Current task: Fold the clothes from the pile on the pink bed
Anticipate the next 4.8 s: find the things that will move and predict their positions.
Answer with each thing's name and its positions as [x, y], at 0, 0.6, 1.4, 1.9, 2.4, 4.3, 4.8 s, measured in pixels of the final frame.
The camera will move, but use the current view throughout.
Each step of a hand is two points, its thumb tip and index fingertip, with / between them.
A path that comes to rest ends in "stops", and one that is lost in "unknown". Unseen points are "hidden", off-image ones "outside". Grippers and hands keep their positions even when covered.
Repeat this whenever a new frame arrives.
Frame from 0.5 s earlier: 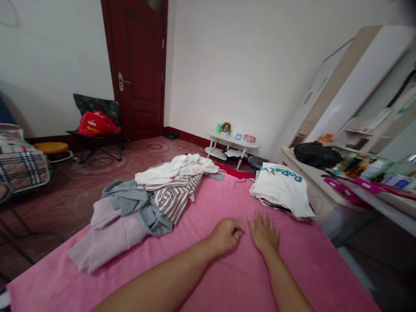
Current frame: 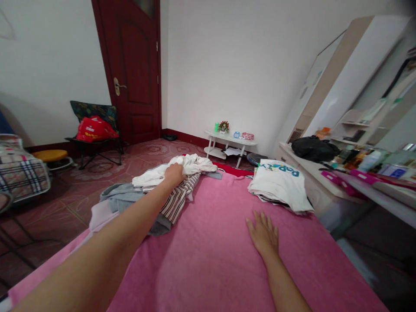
white long-sleeve top with buttons: [174, 171] [193, 161] [221, 206] [221, 207] [218, 208] [285, 248] [229, 246]
left hand: [184, 174]/[183, 169] [206, 145]/[204, 148] [238, 236]/[241, 230] [197, 213]/[195, 208] [198, 183]/[198, 188] [232, 211]/[231, 217] [180, 165]/[177, 170]
right hand: [249, 220]/[256, 212] [253, 218]/[254, 213] [252, 216]/[249, 213] [235, 230]/[232, 229] [213, 245]/[205, 236] unknown

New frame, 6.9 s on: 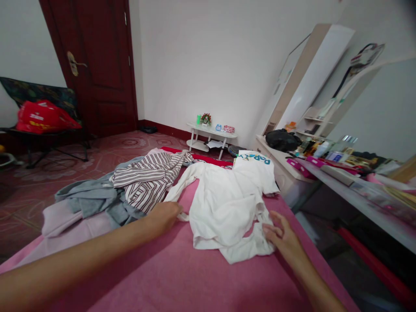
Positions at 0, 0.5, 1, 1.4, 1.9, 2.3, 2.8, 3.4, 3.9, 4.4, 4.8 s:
white long-sleeve top with buttons: [224, 206] [226, 208] [223, 199] [221, 203] [223, 204] [224, 204] [223, 202] [219, 248] [221, 237] [216, 235] [207, 238]
left hand: [177, 215]/[181, 216] [189, 203]/[197, 182] [187, 232]/[201, 233] [184, 238]/[200, 233] [182, 236]/[200, 232] [194, 223]/[197, 221] [169, 202]/[175, 205] [191, 273]/[198, 263] [210, 228]/[214, 212] [211, 229]/[216, 213] [189, 196]/[189, 189]
right hand: [266, 225]/[272, 212] [250, 259]/[245, 238] [294, 201]/[294, 197] [246, 223]/[243, 214] [259, 225]/[255, 210] [257, 220]/[261, 209] [297, 229]/[300, 222] [275, 233]/[268, 229] [264, 209]/[265, 209] [231, 190]/[234, 183] [241, 189]/[242, 189]

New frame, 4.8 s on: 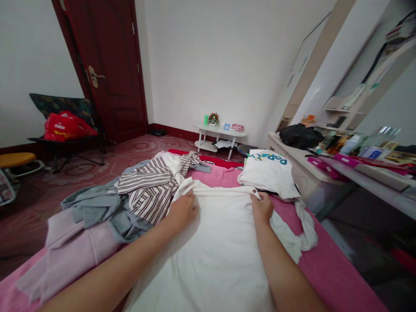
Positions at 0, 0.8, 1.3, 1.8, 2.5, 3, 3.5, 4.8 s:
white long-sleeve top with buttons: [218, 251] [215, 237] [214, 238] [216, 245] [219, 290] [223, 311] outside [227, 247]
left hand: [197, 203]/[197, 194] [201, 168]/[199, 163] [206, 183]/[205, 176] [199, 211]/[200, 197] outside/[135, 296] [119, 303]/outside unknown
right hand: [254, 194]/[256, 193] [249, 178]/[254, 170] [230, 190]/[230, 183] [232, 217]/[234, 204] outside outside outside [230, 194]/[228, 187]

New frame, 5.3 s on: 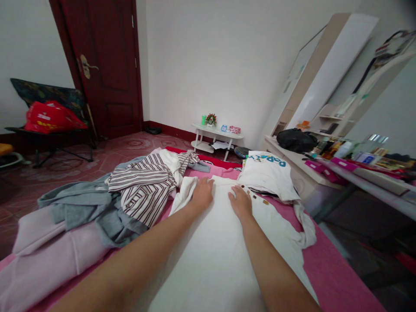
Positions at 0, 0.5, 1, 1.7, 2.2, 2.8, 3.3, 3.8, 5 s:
white long-sleeve top with buttons: [220, 251] [221, 243] [221, 245] [220, 251] [217, 248] [219, 257] [218, 252] [218, 254] [220, 257]
left hand: [206, 190]/[212, 181] [208, 175]/[207, 176] [229, 194]/[229, 186] [220, 275]/[223, 245] [186, 170]/[180, 167] [163, 152]/[157, 155] [151, 192]/[153, 188] [135, 177]/[144, 176] [224, 207]/[222, 189]
right hand: [232, 193]/[232, 188] [231, 193]/[230, 188] [231, 193]/[229, 187] [227, 203]/[233, 195] stops

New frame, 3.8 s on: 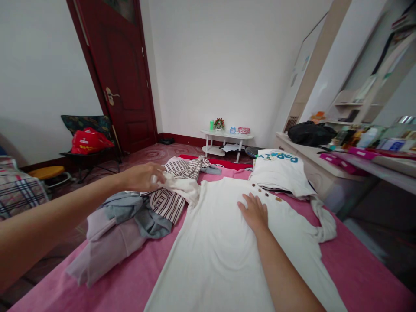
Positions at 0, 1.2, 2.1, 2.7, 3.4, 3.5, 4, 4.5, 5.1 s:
white long-sleeve top with buttons: [233, 244] [236, 250] hidden hidden [246, 256] [246, 258] [248, 257] [246, 257] [238, 253]
left hand: [159, 182]/[165, 181] [236, 205]/[233, 189] [232, 201]/[227, 190] [232, 201]/[227, 190] [232, 201]/[227, 190] [231, 201]/[227, 190] [231, 201]/[227, 190] [231, 201]/[227, 191] [230, 204]/[226, 193]

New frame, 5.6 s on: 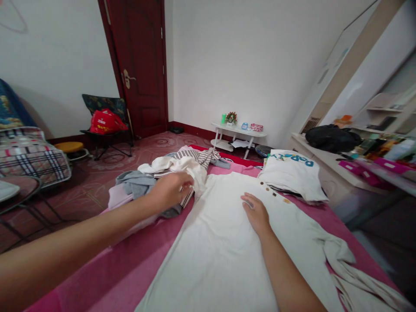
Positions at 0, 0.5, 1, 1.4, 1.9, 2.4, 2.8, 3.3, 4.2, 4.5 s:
white long-sleeve top with buttons: [239, 243] [244, 245] [240, 251] [242, 248] [250, 245] [259, 246] [259, 243] [257, 240] [264, 276] [265, 269]
left hand: [189, 190]/[189, 188] [166, 151]/[165, 147] [219, 231]/[224, 217] [181, 268]/[164, 259] [187, 282]/[192, 277] outside/[247, 309] [243, 218]/[247, 215] [240, 207]/[239, 194] stops
right hand: [245, 202]/[240, 197] [255, 197]/[251, 195] [323, 211]/[322, 204] [237, 191]/[243, 184] [245, 185]/[246, 188] [265, 190]/[265, 188] [270, 192]/[263, 184] [261, 189]/[262, 190] [253, 243]/[232, 221] outside

